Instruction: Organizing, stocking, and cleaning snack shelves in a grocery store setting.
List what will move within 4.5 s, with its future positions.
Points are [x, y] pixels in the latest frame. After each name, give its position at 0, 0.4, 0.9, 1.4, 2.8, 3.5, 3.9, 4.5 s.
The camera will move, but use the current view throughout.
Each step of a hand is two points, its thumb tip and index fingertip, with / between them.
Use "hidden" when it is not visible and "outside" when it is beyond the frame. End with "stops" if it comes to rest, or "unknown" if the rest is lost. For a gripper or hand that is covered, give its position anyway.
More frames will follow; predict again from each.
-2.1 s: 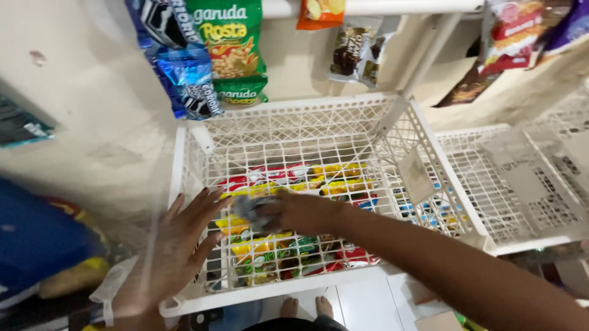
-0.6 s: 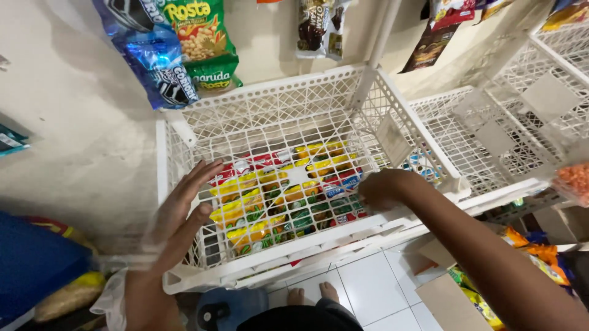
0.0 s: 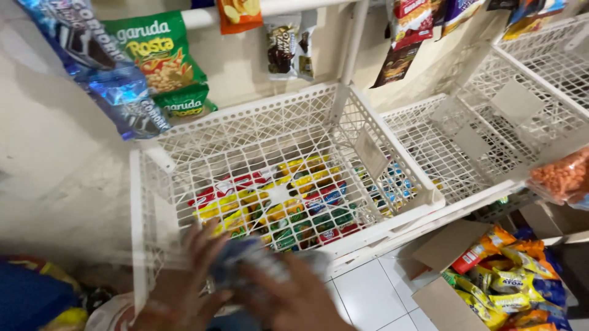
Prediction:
grey-blue cleaning cloth: [258, 264] [421, 190] [360, 109] [238, 118] [320, 134] [261, 244] [349, 209] [244, 187]
left hand: [219, 288]/[202, 230] [236, 279]/[232, 235] [235, 277]/[226, 234] [149, 288]/[121, 257] [220, 265]/[214, 224] [209, 264]/[206, 225] [213, 264]/[211, 226] [206, 263]/[205, 227]
right hand: [261, 308]/[240, 295] [431, 220]/[406, 197] [358, 106]/[347, 90] [247, 132]/[237, 119] [324, 159]/[318, 144] [291, 238]/[279, 245] [356, 216]/[356, 215] [248, 195]/[234, 179]

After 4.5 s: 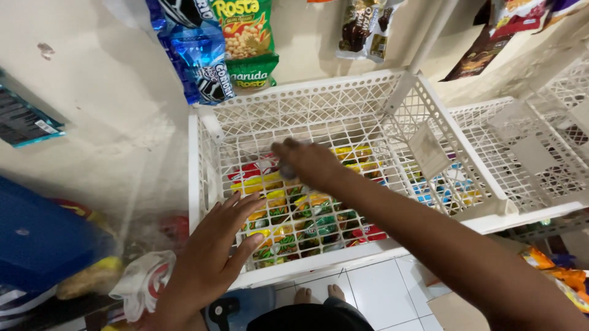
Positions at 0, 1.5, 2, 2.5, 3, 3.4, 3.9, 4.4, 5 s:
grey-blue cleaning cloth: [288, 167] [336, 168] [315, 159] [289, 152] [272, 176] [403, 136] [254, 234] [416, 194] [426, 200]
left hand: [260, 237]/[262, 202] [256, 234]/[257, 198] [256, 236]/[258, 200] [257, 237]/[257, 201] [253, 236]/[251, 199] [254, 238]/[256, 202] [253, 231]/[252, 193] [253, 237]/[258, 200] [246, 224]/[241, 182]
right hand: [292, 177]/[280, 158] [342, 182]/[337, 179] [315, 153]/[300, 137] [293, 191]/[274, 162] [286, 189]/[268, 185] [380, 155]/[379, 136] [268, 241]/[234, 237] [409, 201]/[413, 194] [247, 264]/[236, 257]

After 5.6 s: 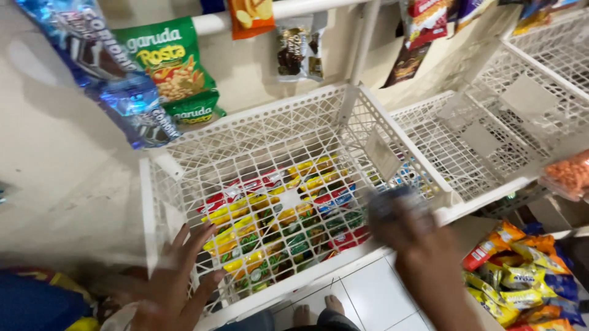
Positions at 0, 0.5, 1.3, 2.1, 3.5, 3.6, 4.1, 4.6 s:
grey-blue cleaning cloth: [394, 210] [291, 251] [368, 106] [141, 237] [295, 244] [265, 259] [289, 233] [448, 206]
left hand: [220, 273]/[209, 228] [222, 272]/[208, 231] [224, 280]/[208, 238] [164, 290]/[85, 259] [225, 273]/[204, 231] [220, 278]/[202, 233] [179, 243]/[172, 217] unknown
right hand: [395, 248]/[370, 228] [308, 280]/[284, 256] [366, 122]/[360, 95] [172, 238]/[137, 242] [284, 245]/[277, 244] [275, 260]/[261, 256] [305, 247]/[282, 227] [454, 234]/[443, 217]

